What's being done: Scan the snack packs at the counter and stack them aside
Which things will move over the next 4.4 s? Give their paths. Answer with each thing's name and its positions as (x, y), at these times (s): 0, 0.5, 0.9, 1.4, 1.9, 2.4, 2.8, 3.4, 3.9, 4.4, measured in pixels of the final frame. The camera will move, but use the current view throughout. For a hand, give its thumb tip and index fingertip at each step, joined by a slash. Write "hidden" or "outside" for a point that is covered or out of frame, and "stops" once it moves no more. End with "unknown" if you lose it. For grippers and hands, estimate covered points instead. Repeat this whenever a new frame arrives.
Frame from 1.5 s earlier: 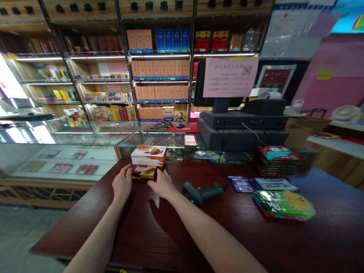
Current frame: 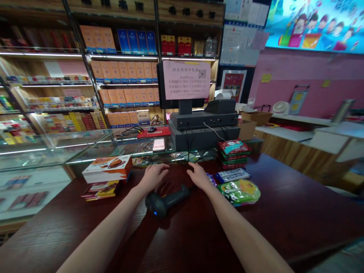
purple candy stick: (209, 176) (209, 176) (209, 176) (209, 176) (209, 176) (209, 176) (185, 170) (177, 163) (159, 163) (148, 172)
left hand: (166, 170)/(169, 169) (182, 175)/(185, 171) (180, 176)/(183, 174) (168, 175)/(171, 173) (166, 175)/(171, 173) (176, 176)/(181, 168) (178, 176)/(183, 167) (172, 169)/(175, 159) (152, 170)/(152, 160) (140, 177)/(140, 172)
right hand: (188, 170)/(188, 162) (196, 172)/(197, 164) (193, 174)/(195, 170) (181, 168)/(183, 166) (186, 168)/(182, 166) (188, 170)/(187, 166) (189, 170)/(190, 165) (184, 168)/(183, 161) (165, 174)/(165, 162) (157, 184)/(155, 169)

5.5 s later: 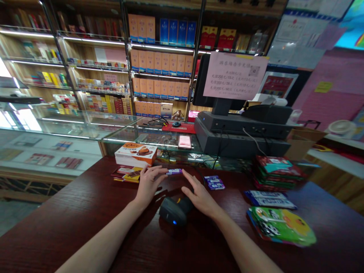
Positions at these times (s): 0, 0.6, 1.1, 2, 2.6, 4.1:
dark gray barcode scanner: (176, 210) (177, 209) (179, 197) (182, 188) (180, 201) (181, 206)
purple candy stick: (174, 171) (162, 163) (162, 162) (164, 164) (167, 170) (174, 178)
left hand: (165, 175)/(167, 173) (154, 168)/(155, 166) (154, 168)/(154, 165) (156, 170)/(156, 167) (160, 173)/(161, 170) (169, 182)/(168, 182)
right hand: (183, 188)/(180, 169) (190, 217)/(179, 194) (188, 205)/(180, 187) (190, 198)/(184, 182) (190, 210)/(182, 191) (186, 185)/(181, 177)

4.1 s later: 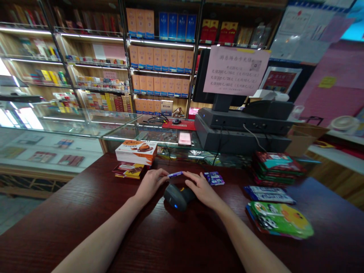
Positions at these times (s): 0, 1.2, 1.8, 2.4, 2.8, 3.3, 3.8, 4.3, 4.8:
purple candy stick: (175, 174) (164, 166) (133, 169) (126, 181) (127, 180) stops
left hand: (169, 178)/(168, 178) (157, 167)/(158, 166) (126, 169)/(128, 165) (117, 180)/(120, 179) (117, 179)/(116, 179) (118, 179)/(116, 179) (117, 180)/(116, 179) (127, 175)/(128, 172) (165, 168)/(166, 165)
right hand: (186, 181)/(181, 173) (174, 170)/(169, 168) (136, 181)/(136, 171) (125, 199)/(125, 190) (125, 199)/(125, 192) (125, 199)/(127, 189) (125, 199)/(130, 185) (135, 193)/(134, 176) (182, 178)/(181, 166)

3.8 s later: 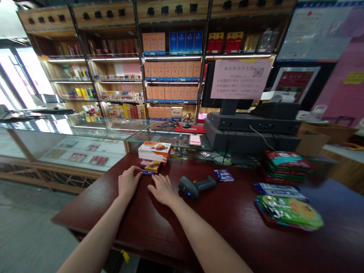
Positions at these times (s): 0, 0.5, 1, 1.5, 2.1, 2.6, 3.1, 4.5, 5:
purple candy stick: (222, 171) (222, 171) (222, 171) (222, 171) (219, 171) (209, 170) (199, 164) (195, 163) (191, 158)
left hand: (141, 172)/(140, 172) (150, 167)/(150, 166) (180, 162)/(181, 160) (204, 165)/(205, 163) (210, 172)/(213, 169) (200, 168)/(203, 170) (192, 162)/(193, 165) (188, 164)/(189, 162) (183, 161)/(184, 159)
right hand: (149, 186)/(151, 176) (157, 180)/(156, 168) (194, 170)/(193, 161) (222, 169)/(220, 163) (226, 173)/(223, 167) (222, 172)/(218, 165) (217, 172)/(212, 165) (201, 167)/(197, 161) (202, 197)/(196, 173)

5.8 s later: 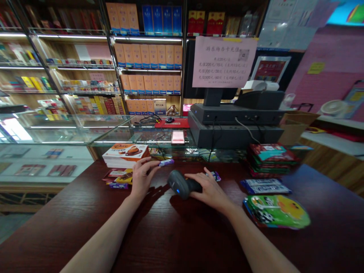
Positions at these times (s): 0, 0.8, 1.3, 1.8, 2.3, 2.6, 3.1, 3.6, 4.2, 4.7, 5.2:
dark gray barcode scanner: (183, 185) (182, 185) (179, 200) (182, 201) stops
purple candy stick: (166, 162) (166, 164) (168, 166) (169, 167) (172, 169) (169, 166) (141, 164) (117, 184) (117, 190) stops
left hand: (157, 166)/(158, 163) (157, 166)/(159, 163) (159, 167)/(160, 164) (159, 167)/(160, 164) (162, 168)/(163, 166) (160, 166)/(161, 164) (133, 165)/(134, 163) (108, 183)/(111, 179) (105, 191)/(107, 189) (105, 190)/(107, 188) (106, 187)/(109, 182)
right hand: (189, 193)/(184, 177) (188, 194)/(184, 181) (186, 209)/(180, 194) (187, 200)/(182, 184) (182, 183)/(177, 172) (181, 180)/(176, 167) (152, 183)/(147, 166) (124, 203)/(123, 182) (120, 209)/(119, 197) (118, 211)/(115, 199) (122, 208)/(119, 195)

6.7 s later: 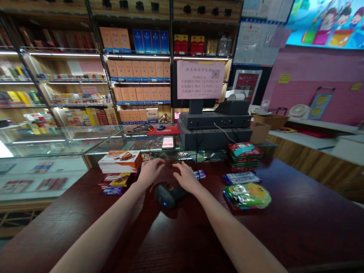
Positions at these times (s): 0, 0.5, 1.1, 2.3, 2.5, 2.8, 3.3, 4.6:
purple candy stick: (199, 173) (199, 173) (192, 173) (187, 173) (185, 172) (180, 170) (167, 171) (153, 170)
left hand: (163, 165)/(165, 164) (183, 171)/(183, 169) (185, 177)/(186, 172) (178, 172)/(179, 171) (176, 172)/(177, 170) (172, 169)/(174, 168) (160, 172)/(163, 170) (145, 173)/(147, 171)
right hand: (175, 174)/(172, 166) (198, 172)/(197, 166) (197, 175)/(197, 169) (193, 175)/(189, 168) (190, 175)/(186, 168) (185, 174)/(181, 170) (174, 172)/(170, 172) (180, 200)/(168, 188)

